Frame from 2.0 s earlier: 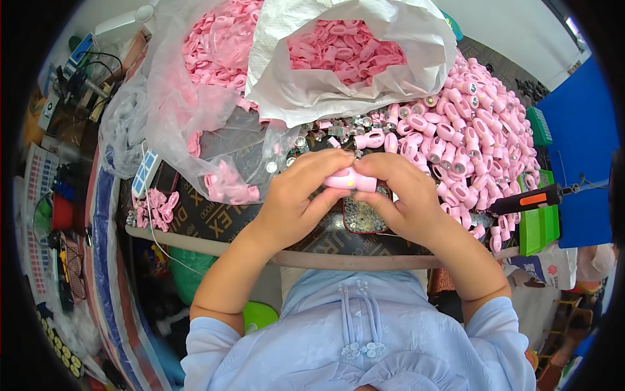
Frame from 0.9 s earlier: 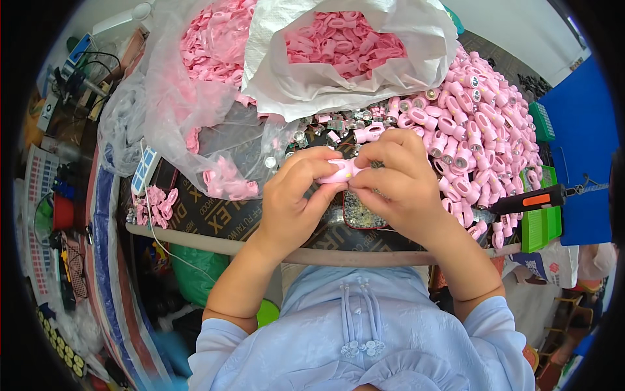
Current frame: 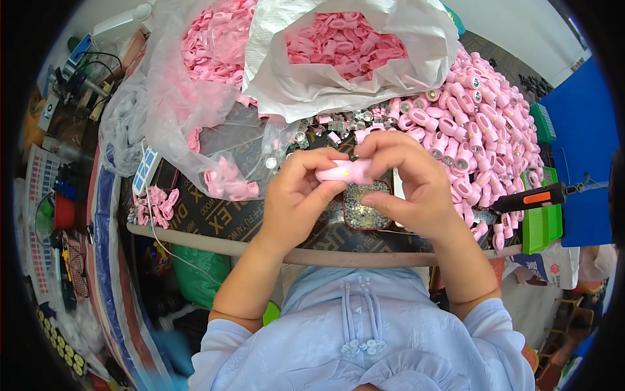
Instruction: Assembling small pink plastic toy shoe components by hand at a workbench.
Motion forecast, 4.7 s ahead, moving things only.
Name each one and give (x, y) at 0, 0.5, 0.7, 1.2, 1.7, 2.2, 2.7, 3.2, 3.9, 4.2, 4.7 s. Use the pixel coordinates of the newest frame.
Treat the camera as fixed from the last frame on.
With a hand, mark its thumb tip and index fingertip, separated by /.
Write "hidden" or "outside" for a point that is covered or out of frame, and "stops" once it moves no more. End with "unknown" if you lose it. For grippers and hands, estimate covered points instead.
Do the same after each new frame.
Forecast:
assembled pink plastic toy: (346, 173) (358, 183) (353, 189) (515, 97) hidden hidden hidden hidden hidden hidden hidden
small wired light module with silver reflector: hidden (333, 152) (333, 152) (333, 152) (332, 153) (339, 157) (346, 201) (336, 201) (332, 181) (343, 178) (382, 191)
pink plastic shell half: hidden hidden hidden hidden hidden hidden hidden hidden (346, 205) (349, 200) (155, 192)
pink plastic shell half: (245, 191) (245, 191) (245, 191) (245, 191) (245, 191) (245, 191) (245, 191) (253, 185) (255, 180) stops
left hand: (342, 183)/(334, 161) (340, 172)/(353, 186) (350, 184)/(356, 188) (322, 183)/(324, 167) (323, 174)/(326, 159) (336, 164)/(337, 154) (313, 190)/(313, 169) (251, 190)/(251, 183) (344, 181)/(350, 169) (335, 181)/(346, 173) (164, 186)/(154, 182)
right hand: (363, 196)/(360, 173) (366, 170)/(362, 170) (363, 182)/(362, 180) (510, 101)/(519, 99) (486, 98)/(494, 88) (371, 173)/(369, 164) (350, 192)/(343, 188) (342, 202)/(339, 193) (337, 185)/(340, 174) (349, 180)/(350, 171) (388, 186)/(382, 177)

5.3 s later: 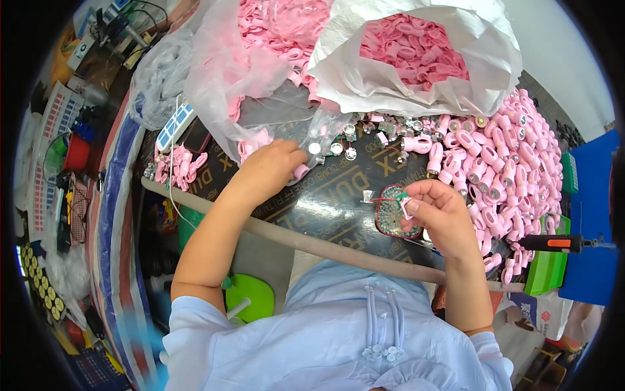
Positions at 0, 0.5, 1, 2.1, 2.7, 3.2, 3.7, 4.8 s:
small wired light module with silver reflector: (404, 205) (385, 177) (382, 201) (384, 197) (378, 198) (378, 195) (377, 191) (369, 192)
pink plastic shell half: (298, 171) (367, 193) (377, 201) (378, 196) (374, 195) (377, 195) (375, 191) (359, 195)
left hand: (290, 171)/(300, 157) (366, 200)/(369, 175) (374, 191)/(386, 188) (374, 188)/(385, 184) (370, 191)/(377, 180) (365, 188)/(377, 181) (374, 192)/(378, 176) (372, 201)/(370, 194)
right hand: (408, 203)/(404, 193) (393, 185)/(393, 169) (390, 206)/(387, 190) (392, 200)/(389, 185) (386, 202)/(383, 189) (386, 210)/(385, 189) (390, 208)/(393, 188) (397, 185)/(389, 186)

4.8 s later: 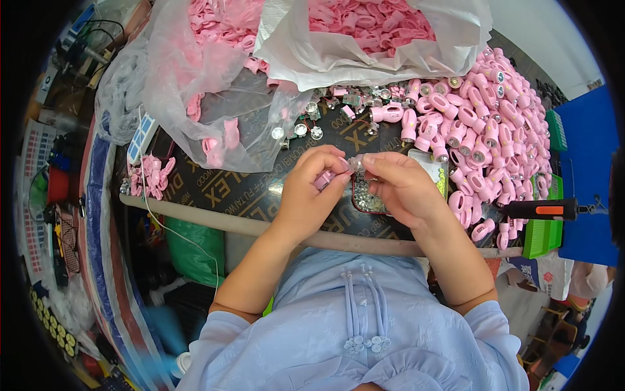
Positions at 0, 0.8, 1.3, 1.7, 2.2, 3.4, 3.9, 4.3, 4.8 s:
small wired light module with silver reflector: (338, 171) (339, 174) (341, 176) (343, 173) (358, 178) (362, 184) (357, 184) (352, 165) (316, 167)
pink plastic shell half: (329, 176) (337, 175) (339, 178) (339, 175) (355, 183) (361, 189) (356, 189) (347, 171) (317, 169)
left hand: (343, 180)/(340, 173) (336, 177)/(337, 158) (350, 185)/(347, 161) (346, 181)/(349, 163) (356, 172)/(357, 158) (363, 177)/(370, 172) unknown
right hand: (368, 160)/(360, 161) (351, 179)/(352, 172) (355, 179)/(357, 173) (405, 183)/(399, 167) (425, 204)/(429, 198) (375, 190)/(378, 185) (371, 191)/(373, 184) (367, 192)/(357, 172) (367, 101)/(363, 95)

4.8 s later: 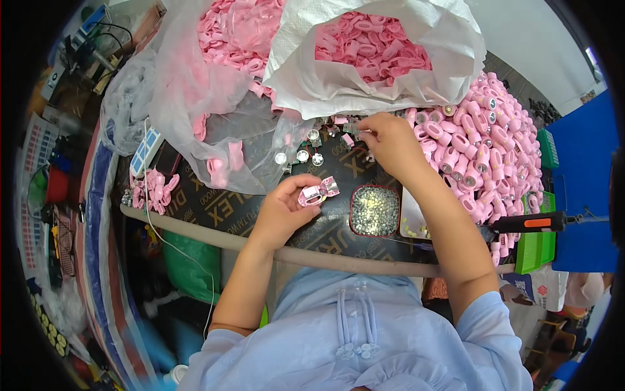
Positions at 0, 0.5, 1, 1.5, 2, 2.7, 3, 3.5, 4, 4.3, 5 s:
small wired light module with silver reflector: (315, 193) (320, 204) (322, 201) (324, 213) (321, 206) hidden hidden hidden hidden hidden hidden
pink plastic shell half: (316, 195) (322, 205) (323, 202) (325, 214) (323, 206) (331, 211) (331, 212) (331, 208) (330, 205) stops
pink plastic cover shell with oval slot: hidden hidden hidden (338, 172) (348, 171) (330, 205) (330, 205) (331, 202) (329, 199) stops
tiny yellow-green button: (318, 200) (325, 211) (325, 209) (326, 211) (326, 213) hidden hidden hidden (333, 210) stops
left hand: (319, 211)/(317, 181) (320, 218)/(324, 194) (322, 217)/(324, 192) (322, 228)/(330, 206) (321, 221)/(323, 195) (328, 226)/(325, 185) (327, 225)/(324, 186) (325, 222)/(324, 185) (323, 213)/(323, 177) (322, 211)/(325, 178) (316, 208)/(315, 180)
right hand: (365, 130)/(362, 125) (376, 72)/(368, 65) (378, 62)/(380, 58) (345, 177)/(337, 157) (351, 186)/(347, 158) (338, 217)/(335, 195) (338, 216)/(335, 195) (343, 216)/(335, 190) (342, 222)/(336, 187) (341, 220)/(336, 184) (349, 212)/(341, 189)

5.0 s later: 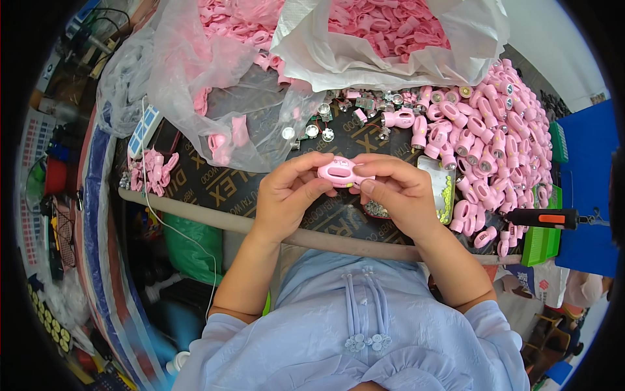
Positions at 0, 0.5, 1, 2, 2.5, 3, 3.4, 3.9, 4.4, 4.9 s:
pink plastic shell half: (343, 180) (345, 180) (368, 185) (423, 174) (407, 179) (413, 176) (410, 184) (398, 180) (384, 176) (509, 111)
pink plastic cover shell with oval slot: (343, 172) (345, 174) (368, 179) (425, 169) (409, 173) (415, 169) (411, 177) (399, 174) (384, 171) (510, 107)
tiny yellow-green button: (350, 185) (350, 183) (377, 182) (427, 180) (411, 182) (420, 178) (413, 185) (399, 177) hidden hidden
left hand: (328, 187)/(327, 156) (329, 182)/(330, 153) (344, 179)/(352, 159) (387, 188)/(390, 185) (372, 171)/(382, 167) (378, 173)/(386, 167) (389, 192)/(410, 158) (388, 188)/(401, 157) (377, 151)/(375, 172) (329, 153)/(326, 136)
right hand: (364, 192)/(357, 167) (354, 192)/(351, 160) (372, 198)/(375, 165) (424, 188)/(434, 158) (406, 191)/(415, 160) (411, 185)/(424, 160) (408, 190)/(419, 164) (399, 189)/(407, 164) (400, 166)/(393, 172) (512, 113)/(520, 109)

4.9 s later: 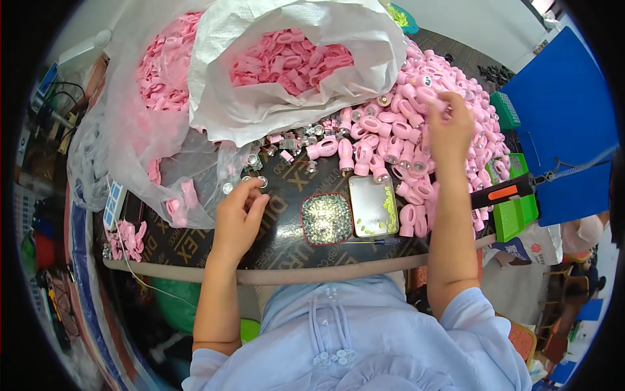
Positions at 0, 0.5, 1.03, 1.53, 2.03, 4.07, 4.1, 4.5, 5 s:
assembled pink plastic toy: (322, 148) (322, 148) (331, 152) (324, 156) (455, 94) hidden hidden hidden hidden
white woven sack of pink shells: (294, 66) (294, 66) (294, 66) (298, 57) (301, 49) (283, 47) stops
bunch of small silver light modules: (276, 151) (276, 151) (276, 151) (276, 151) (276, 151) (257, 172) (255, 173) (259, 181) (257, 180)
left hand: (265, 197)/(260, 182) (315, 163)/(316, 141) (322, 139)/(322, 138) (306, 114)/(314, 108) (326, 111)/(328, 97) (251, 114)/(251, 109) (250, 110)/(250, 105) (248, 118)/(252, 113) (223, 123)/(226, 113)
right hand: (435, 103)/(442, 95) (397, 138)/(401, 126) (337, 158)/(327, 134) (335, 158)/(331, 149) (446, 97)/(457, 91) (266, 163)/(267, 134) (266, 168)/(265, 139) (260, 144)/(261, 122) (252, 136)/(258, 109)

